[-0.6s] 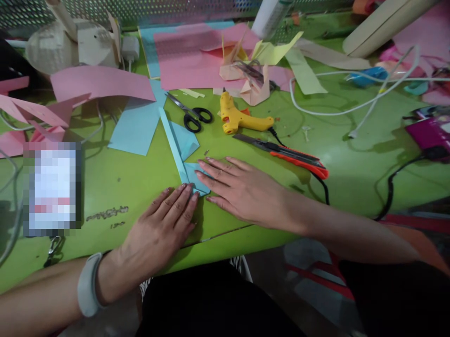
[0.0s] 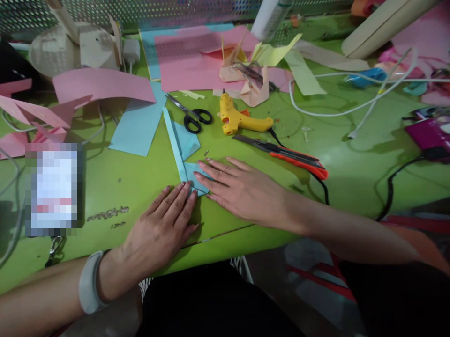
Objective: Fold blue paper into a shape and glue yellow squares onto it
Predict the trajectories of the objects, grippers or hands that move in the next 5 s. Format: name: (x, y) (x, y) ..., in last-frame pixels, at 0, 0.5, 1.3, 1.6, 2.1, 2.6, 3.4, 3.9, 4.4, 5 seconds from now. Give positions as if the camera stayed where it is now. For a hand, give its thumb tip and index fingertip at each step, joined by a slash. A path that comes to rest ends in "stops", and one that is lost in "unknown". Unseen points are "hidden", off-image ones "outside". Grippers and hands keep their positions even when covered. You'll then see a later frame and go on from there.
left hand: (197, 224)/(197, 197) (196, 223)/(196, 196) (195, 222)/(197, 196) (194, 221)/(198, 197) (194, 222)/(198, 195) (194, 228)/(195, 196) (195, 232)/(195, 196) (187, 223)/(193, 186) (199, 203)/(179, 214) (197, 206)/(178, 212)
right hand: (210, 194)/(195, 178) (209, 194)/(195, 178) (209, 195)/(194, 177) (210, 198)/(196, 176) (202, 228)/(197, 190) (212, 221)/(207, 195) (195, 204)/(215, 199) (192, 202)/(213, 204) stops

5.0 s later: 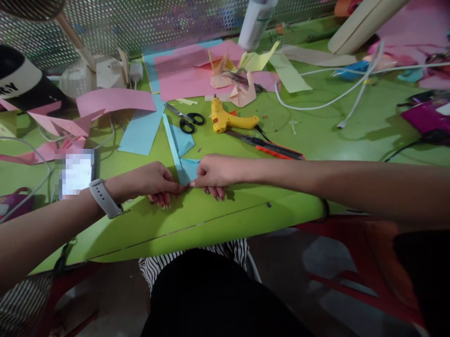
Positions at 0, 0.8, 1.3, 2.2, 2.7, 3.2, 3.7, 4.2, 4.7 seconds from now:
folded blue paper shape: (182, 154) (179, 158) (165, 182) (156, 181) (166, 179) (150, 188) (160, 174) (161, 171) (159, 165)
left hand: (190, 194)/(174, 199) (183, 177)/(172, 179) (137, 215)/(149, 216) (132, 208)/(132, 175) (153, 189)/(176, 198) (164, 180)/(168, 178) (157, 162)/(163, 160) (163, 198)/(177, 191) (161, 199)/(177, 193)
right hand: (186, 191)/(204, 194) (182, 180)/(204, 183) (191, 146)/(191, 144) (185, 150)/(183, 150) (206, 180)/(199, 182) (187, 221)/(179, 225) (181, 198)/(173, 200) (185, 200)/(180, 200) (177, 192)/(184, 194)

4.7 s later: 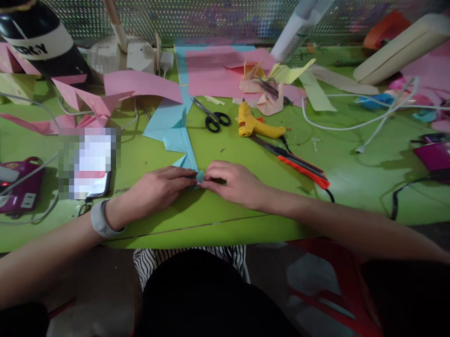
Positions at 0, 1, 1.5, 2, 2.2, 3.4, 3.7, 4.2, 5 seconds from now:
left hand: (181, 189)/(197, 187) (183, 197)/(195, 188) (186, 198)/(191, 190) (186, 199)/(193, 190) (186, 207)/(194, 201) (195, 212)/(196, 190) stops
right hand: (199, 185)/(203, 188) (200, 180)/(206, 182) (199, 179)/(204, 178) (205, 183)/(203, 184) (207, 187)/(204, 186) (211, 185)/(202, 182) (211, 186)/(202, 182) (204, 183)/(216, 189) (202, 190)/(222, 192)

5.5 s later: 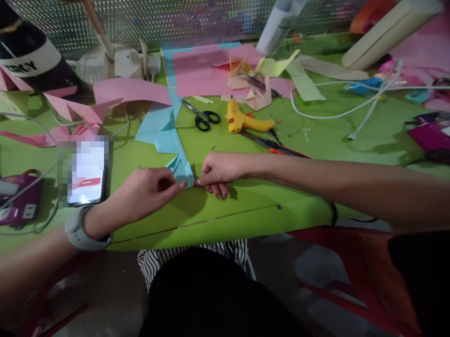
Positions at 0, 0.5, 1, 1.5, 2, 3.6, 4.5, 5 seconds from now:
folded blue paper shape: (174, 154) (178, 152) (177, 154) (171, 155) (178, 143) (181, 135) (186, 151) (187, 154)
left hand: (185, 186)/(174, 194) (200, 192)/(183, 201) (188, 192)/(169, 207) (146, 147)/(142, 151) (149, 137)/(125, 92) (151, 157)/(136, 114) (160, 162)/(153, 149) (159, 159)/(157, 150)
right hand: (191, 191)/(210, 192) (192, 191)/(211, 191) (189, 192)/(211, 191) (184, 186)/(188, 180) (218, 162)/(204, 151) (223, 147)/(214, 124) (214, 147)/(228, 151) (213, 148)/(225, 154)

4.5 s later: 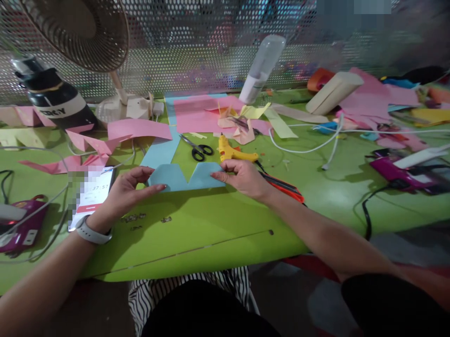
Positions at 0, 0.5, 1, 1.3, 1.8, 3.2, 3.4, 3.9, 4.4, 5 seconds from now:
folded blue paper shape: (187, 180) (188, 182) (186, 180) (185, 179) (176, 164) (156, 174) (159, 178) (160, 185) (138, 163) (132, 162)
left hand: (164, 189)/(158, 177) (164, 186)/(162, 178) (159, 179)/(157, 180) (155, 178)/(153, 179) (129, 161)/(127, 151) (152, 172)/(154, 179) (155, 174)/(156, 181) (168, 195)/(169, 201) (156, 175)/(158, 177) (148, 172)/(151, 175)
right hand: (211, 178)/(223, 180) (209, 178)/(221, 182) (214, 172)/(218, 176) (214, 172)/(215, 174) (204, 186)/(203, 182) (175, 202)/(181, 211) (169, 195)/(179, 208) (175, 179)/(184, 191) (207, 153)/(207, 151) (197, 156)/(204, 154)

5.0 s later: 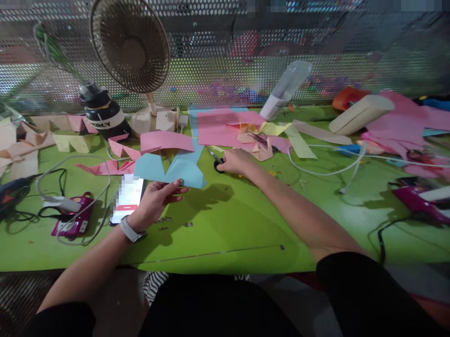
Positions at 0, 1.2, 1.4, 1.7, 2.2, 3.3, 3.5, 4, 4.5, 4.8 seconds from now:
folded blue paper shape: (169, 173) (168, 172) (168, 171) (168, 172) (168, 174) (171, 176) (172, 176) (172, 176) (169, 181) (189, 204)
black-handled scissors: (219, 162) (219, 190) (219, 190) (219, 190) (219, 191) (219, 191) (219, 191) (219, 190) (230, 180) (231, 175)
left hand: (181, 183)/(182, 185) (181, 181)/(181, 184) (182, 182)/(182, 184) (182, 182)/(182, 184) (181, 183)/(182, 185) (185, 185)/(186, 187) (186, 186)/(186, 190) (186, 186)/(187, 191) (171, 195)/(172, 195) (182, 219)/(184, 220)
right hand: (219, 168)/(224, 165) (218, 209)/(225, 197) (217, 209)/(224, 197) (217, 205)/(225, 197) (217, 204)/(224, 199) (216, 204)/(225, 202) (216, 205)/(224, 202) (217, 203)/(225, 200) (227, 193)/(234, 191) (230, 188)/(234, 183)

